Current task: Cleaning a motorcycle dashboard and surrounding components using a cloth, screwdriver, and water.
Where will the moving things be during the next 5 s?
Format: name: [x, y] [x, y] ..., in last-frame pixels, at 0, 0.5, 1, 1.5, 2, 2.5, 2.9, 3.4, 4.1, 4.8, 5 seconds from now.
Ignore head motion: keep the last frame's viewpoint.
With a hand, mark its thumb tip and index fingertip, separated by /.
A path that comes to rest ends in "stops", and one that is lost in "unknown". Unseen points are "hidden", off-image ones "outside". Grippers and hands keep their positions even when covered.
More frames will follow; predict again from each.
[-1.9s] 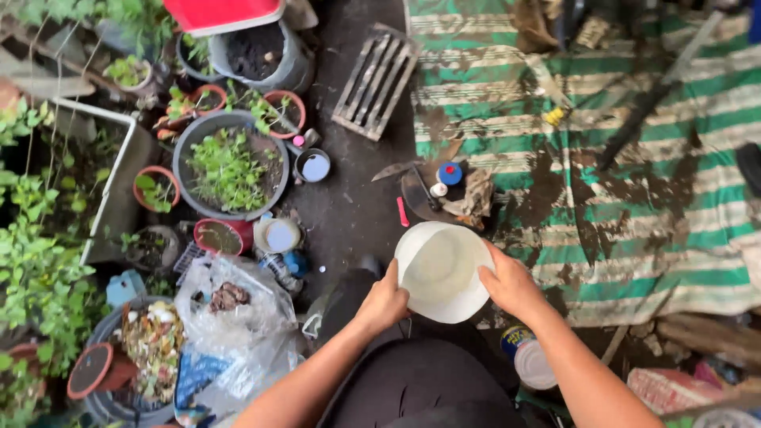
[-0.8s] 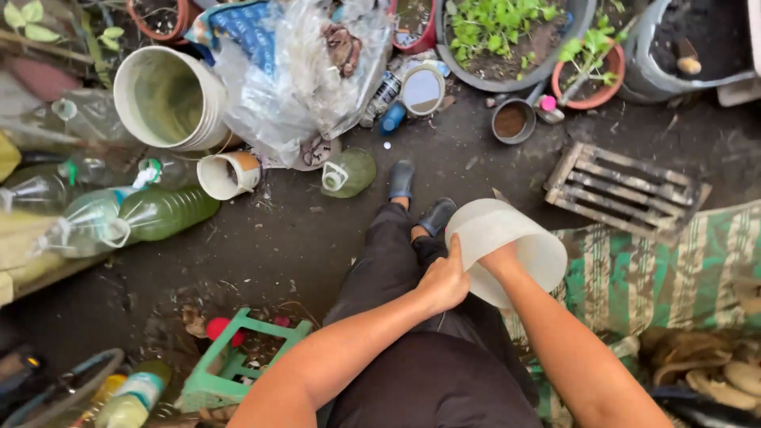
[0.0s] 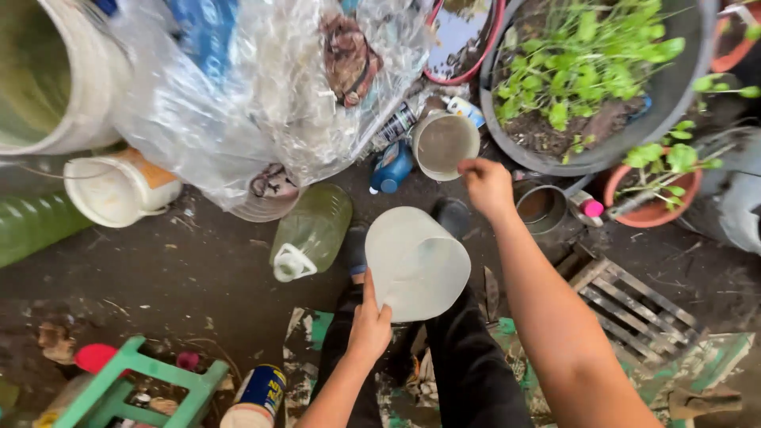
translucent white plastic container: [416, 264] [397, 290] [402, 317] [403, 319] [397, 326] [402, 327] [401, 330] [393, 364] outside outside outside
small wet grey cloth: hidden hidden [462, 147] [447, 151] [439, 153] [453, 163] [454, 169] [475, 177] [561, 362] outside outside
left hand: [385, 307]/[365, 274] [376, 329]/[356, 307] [378, 360]/[354, 334] [378, 364]/[353, 336] [372, 372]/[347, 345] [377, 375]/[352, 344] [375, 379]/[351, 346] [350, 426]/[328, 373] outside outside outside
right hand: [474, 178]/[458, 174] [437, 156]/[446, 157] [467, 153]/[462, 143] [443, 157]/[443, 146] [449, 140]/[444, 150] [452, 162]/[455, 149] [450, 140]/[455, 148] [472, 160]/[496, 174] outside/[539, 414] outside outside

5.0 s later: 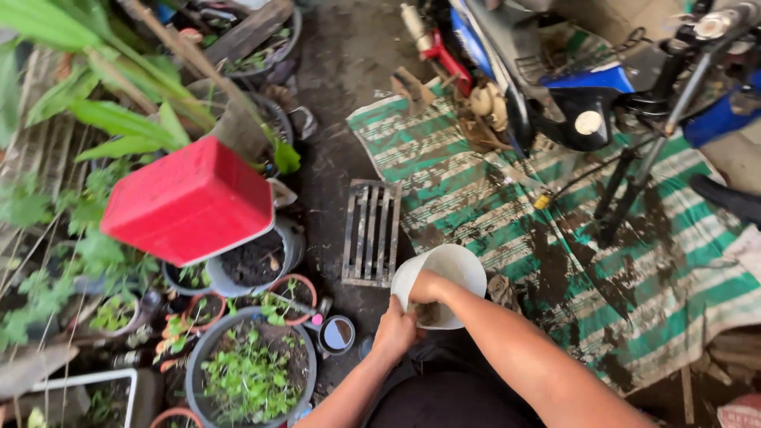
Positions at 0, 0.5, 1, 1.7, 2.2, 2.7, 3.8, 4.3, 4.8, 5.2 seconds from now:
translucent white plastic container: [440, 285] [452, 196] [483, 101] outside outside outside stops
small wet grey cloth: [428, 313] [444, 219] [451, 109] outside outside outside [752, 50] [711, 17] stops
left hand: [410, 316]/[407, 303] [426, 207]/[417, 202] [455, 98]/[454, 103] outside outside outside unknown
right hand: [407, 307]/[406, 302] [428, 216]/[428, 208] [466, 99]/[463, 104] outside outside outside [722, 53]/[740, 47] [702, 18]/[709, 16] [703, 21]/[706, 19] [716, 18]/[719, 25]

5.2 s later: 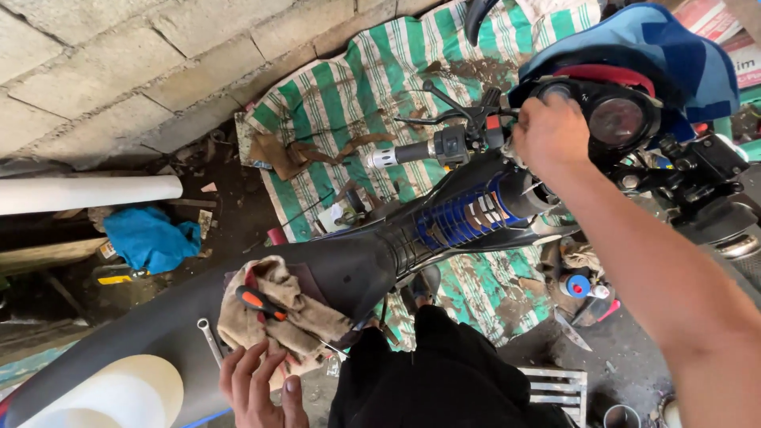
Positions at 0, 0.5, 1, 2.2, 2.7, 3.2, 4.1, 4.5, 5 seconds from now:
small wet grey cloth: [518, 133] [526, 136] [461, 128] outside outside [10, 427] [586, 108] [588, 105] [627, 124]
left hand: [292, 373]/[282, 354] [319, 344]/[307, 334] outside/[231, 417] outside unknown
right hand: [518, 129]/[525, 126] [515, 165]/[517, 143] [484, 126]/[469, 97] outside outside outside [582, 113]/[605, 102] [586, 132]/[610, 95] [621, 166]/[634, 120]

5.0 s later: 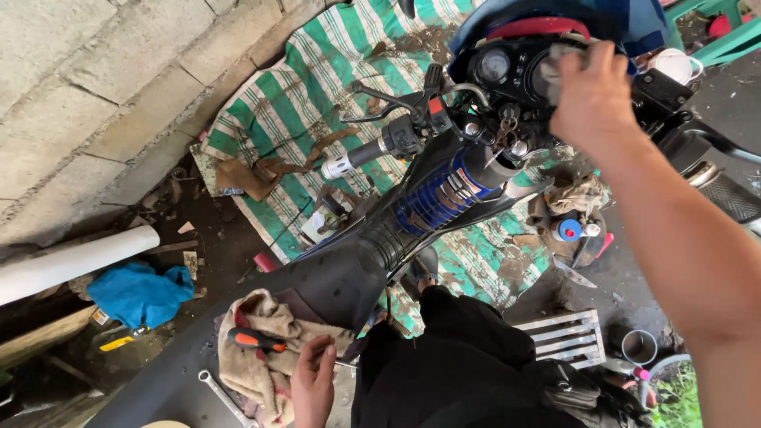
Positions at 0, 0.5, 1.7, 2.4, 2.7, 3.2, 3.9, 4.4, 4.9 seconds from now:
small wet grey cloth: [559, 68] [560, 84] outside outside outside [353, 174] [603, 21] [673, 46] [617, 97]
left hand: [330, 346]/[330, 340] [327, 352]/[328, 345] outside outside outside/[309, 422] [322, 381]/[319, 368] [344, 337]/[342, 325] [345, 335]/[343, 322] [349, 346]/[347, 333]
right hand: [564, 111]/[565, 62] [576, 82]/[562, 70] outside outside outside [351, 182]/[311, 146] outside [711, 24]/[683, 21] [597, 128]/[623, 88]

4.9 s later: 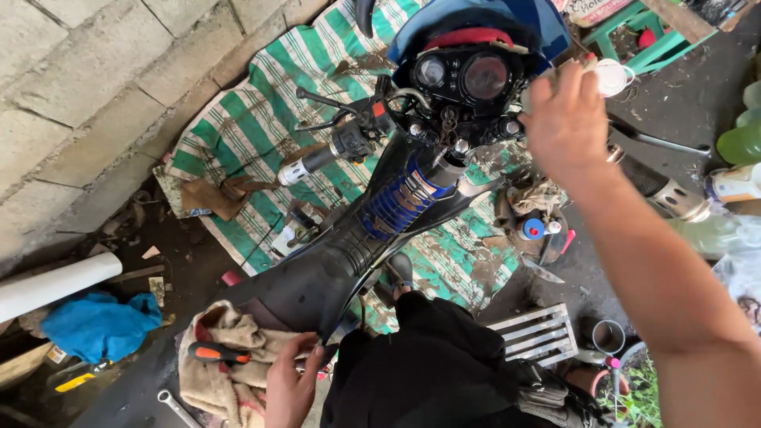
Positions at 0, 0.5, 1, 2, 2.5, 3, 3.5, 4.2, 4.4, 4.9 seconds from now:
small wet grey cloth: [537, 90] [522, 105] [488, 81] [414, 29] outside outside outside [378, 81] [367, 85] [454, 7]
left hand: [315, 349]/[313, 338] [309, 346]/[308, 335] [306, 351]/[304, 338] [302, 383]/[297, 371] outside outside outside [303, 369]/[302, 358] [311, 359]/[310, 350] [312, 361]/[309, 352]
right hand: [525, 120]/[542, 83] [515, 126]/[545, 85] [486, 154]/[463, 122] [421, 39]/[422, 12] outside outside outside [381, 78]/[366, 66] [375, 81]/[357, 75] [479, 17]/[464, 19]

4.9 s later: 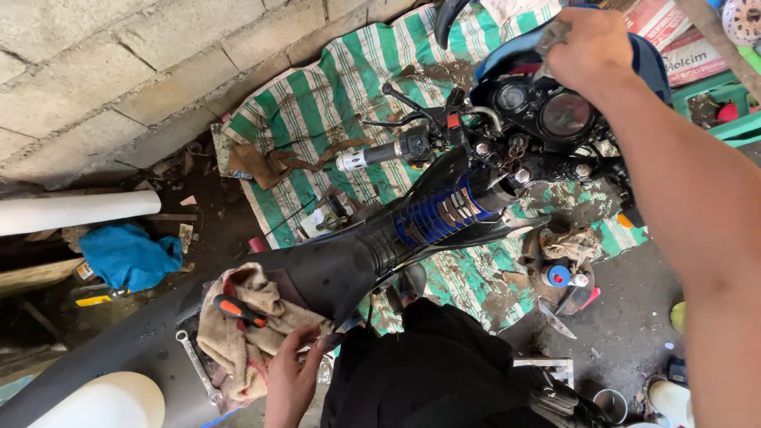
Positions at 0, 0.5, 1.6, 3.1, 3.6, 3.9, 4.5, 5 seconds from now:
small wet grey cloth: [551, 38] [627, 61] [651, 32] outside outside [313, 201] [627, 61] [633, 77]
left hand: [320, 340]/[318, 330] [321, 336]/[320, 324] [334, 318]/[331, 306] outside [260, 399]/[265, 385] [316, 354]/[322, 343] [375, 314]/[380, 301] [376, 314]/[378, 303]
right hand: [574, 53]/[557, 52] [601, 66]/[619, 48] [619, 35]/[647, 46] outside outside [323, 225]/[285, 184] [645, 58]/[638, 43] [653, 80]/[636, 73]

